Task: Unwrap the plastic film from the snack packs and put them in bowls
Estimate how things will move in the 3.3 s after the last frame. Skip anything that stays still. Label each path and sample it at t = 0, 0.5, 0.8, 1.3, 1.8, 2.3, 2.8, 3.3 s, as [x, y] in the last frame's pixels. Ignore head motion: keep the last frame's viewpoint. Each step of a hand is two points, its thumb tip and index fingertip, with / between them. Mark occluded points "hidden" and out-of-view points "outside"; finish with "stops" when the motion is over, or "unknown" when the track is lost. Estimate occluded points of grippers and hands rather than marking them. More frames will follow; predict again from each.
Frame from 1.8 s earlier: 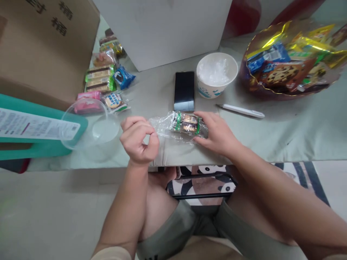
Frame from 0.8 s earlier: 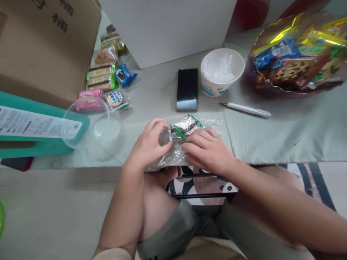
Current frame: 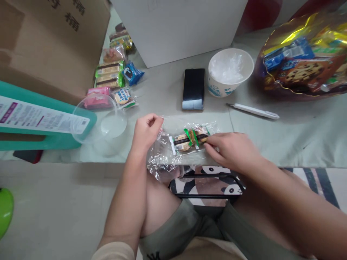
green-edged biscuit packs: [190, 139] [191, 136] [191, 136] [191, 136] [189, 138] [211, 123] [213, 122] [209, 132]
clear plastic film: [169, 150] [185, 143] [185, 145] [192, 146] [186, 149] [181, 135] [189, 135] [188, 134]
left hand: [161, 118]/[161, 126] [159, 114]/[160, 123] [160, 111]/[161, 122] [167, 111]/[162, 121] [174, 132]/[173, 132] [173, 120]/[173, 123] [183, 115]/[181, 121] [182, 130]/[181, 130]
right hand: [206, 144]/[213, 151] [215, 134]/[215, 124] [218, 125]/[216, 130] [233, 109]/[226, 113] [197, 148]/[190, 130] [201, 137]/[204, 112] [199, 130]/[202, 111] [205, 142]/[201, 122]

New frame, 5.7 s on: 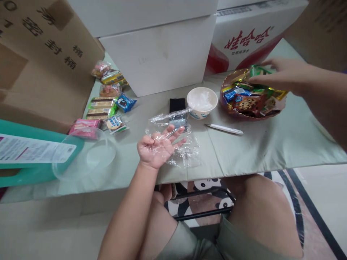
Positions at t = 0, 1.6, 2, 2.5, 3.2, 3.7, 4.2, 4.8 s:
clear plastic film: [173, 139] [193, 153] [193, 155] [198, 145] [206, 145] [201, 144] [199, 142] [195, 140]
left hand: [156, 141]/[153, 149] [159, 125]/[159, 133] [157, 121]/[158, 131] [171, 133]/[165, 131] [175, 139]/[172, 135] [168, 137]/[163, 137] [164, 137]/[163, 139] [160, 141]/[168, 134]

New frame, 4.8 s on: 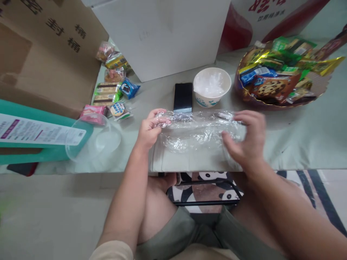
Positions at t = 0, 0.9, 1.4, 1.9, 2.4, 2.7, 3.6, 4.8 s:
clear plastic film: [198, 130] [188, 133] [188, 144] [187, 135] [183, 126] [183, 127] [190, 139] [188, 133]
left hand: [161, 129]/[169, 123] [164, 121]/[158, 113] [175, 149]/[172, 142] [153, 121]/[143, 111] [177, 131]/[181, 124] [179, 131]/[181, 125] [168, 123]/[174, 126] [173, 126]/[171, 128]
right hand: [222, 131]/[228, 119] [192, 150]/[193, 149] [201, 137]/[189, 127] [195, 129]/[197, 132] [189, 133]/[200, 135] [191, 132]/[190, 128] [207, 121]/[206, 125] [200, 126]/[201, 125]

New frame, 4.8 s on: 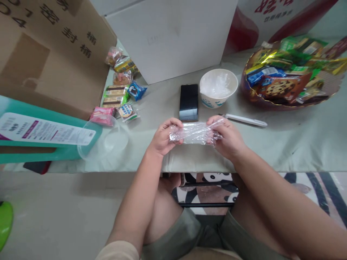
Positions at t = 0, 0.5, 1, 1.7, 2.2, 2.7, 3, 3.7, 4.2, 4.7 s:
clear plastic film: [195, 133] [195, 128] [196, 130] [168, 105] [226, 81] [221, 80] [218, 79] stops
black smartphone: [189, 102] [189, 102] [189, 102] [189, 102] [189, 102] [189, 102] [189, 102] [185, 95] [179, 98] [179, 98]
left hand: [181, 126]/[179, 128] [182, 127]/[179, 123] [196, 129]/[193, 126] [164, 105]/[161, 109] [214, 91]/[219, 92] [217, 79]/[218, 77] [185, 88]/[181, 84] [189, 105]/[177, 95] [172, 109]/[163, 106] [133, 126]/[132, 135]
right hand: [208, 126]/[208, 125] [198, 132]/[205, 126] [197, 132]/[201, 126] [205, 127]/[203, 125] [217, 129]/[216, 131] [211, 129]/[209, 130] [207, 134]/[206, 136] [190, 139]/[189, 141] [189, 142]/[188, 145] [147, 131]/[140, 122]

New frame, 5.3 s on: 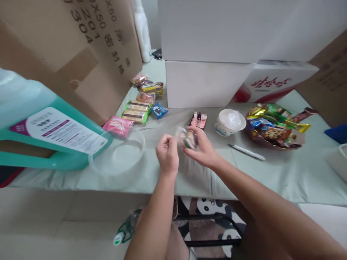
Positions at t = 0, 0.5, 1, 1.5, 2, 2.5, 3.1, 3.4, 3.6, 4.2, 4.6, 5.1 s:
white and blue biscuit packs: [187, 139] [233, 153] [221, 143] [224, 144] [218, 142] [230, 150] [233, 152] [233, 158] [231, 159] [234, 163] [232, 164] [230, 163]
clear plastic film: [185, 137] [245, 150] [231, 142] [234, 143] [227, 141] [241, 149] [246, 151] [247, 157] [244, 159] [249, 161] [256, 153] [257, 153]
white utility knife: [248, 152] [248, 152] [244, 152] [240, 151] [253, 158] [264, 156] stops
left hand: [178, 138]/[177, 147] [240, 155]/[223, 144] [222, 148]/[216, 138] [225, 151]/[219, 139] [219, 148]/[212, 135] [226, 158]/[227, 148] [232, 151]/[229, 154] [233, 154]/[232, 153] [224, 158]/[226, 151] [232, 150]/[229, 154] [238, 169]/[234, 154] [223, 158]/[224, 160]
right hand: [184, 150]/[185, 132] [237, 161]/[234, 147] [250, 156]/[247, 154] [245, 156]/[243, 165] [254, 162]/[246, 162] [242, 159]/[240, 152] [233, 162]/[234, 150] [239, 161]/[237, 159] [242, 162]/[242, 163] [237, 168]/[237, 160] [249, 152]/[251, 154] [255, 154]/[261, 154]

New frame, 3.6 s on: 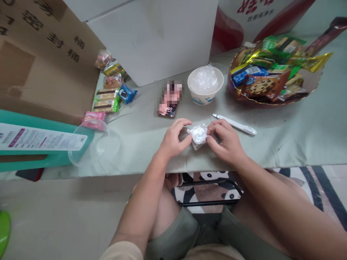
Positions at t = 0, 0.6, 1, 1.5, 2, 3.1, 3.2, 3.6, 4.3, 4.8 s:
white and blue biscuit packs: [198, 135] [196, 139] [199, 140] [197, 139] [199, 130] [200, 142] [200, 141] [200, 142] [198, 144] [187, 135]
clear plastic film: [198, 135] [196, 138] [213, 125] [213, 126] [205, 127] [190, 148] [191, 145] [203, 144] [184, 146] [175, 132]
left hand: [190, 135]/[193, 126] [193, 126]/[192, 130] [206, 144]/[200, 129] [186, 136]/[188, 138] [163, 131]/[163, 129] [176, 138]/[173, 134] [188, 151]/[184, 140] [181, 144]/[182, 148] [173, 126]/[173, 136] [158, 115]/[172, 128]
right hand: [209, 136]/[208, 138] [198, 145]/[200, 136] [219, 123]/[222, 124] [228, 123]/[234, 122] [248, 124]/[253, 116] [219, 132]/[215, 127] [218, 131]/[215, 130] [224, 121]/[222, 123] [205, 147]/[190, 136] [200, 139]/[199, 118]

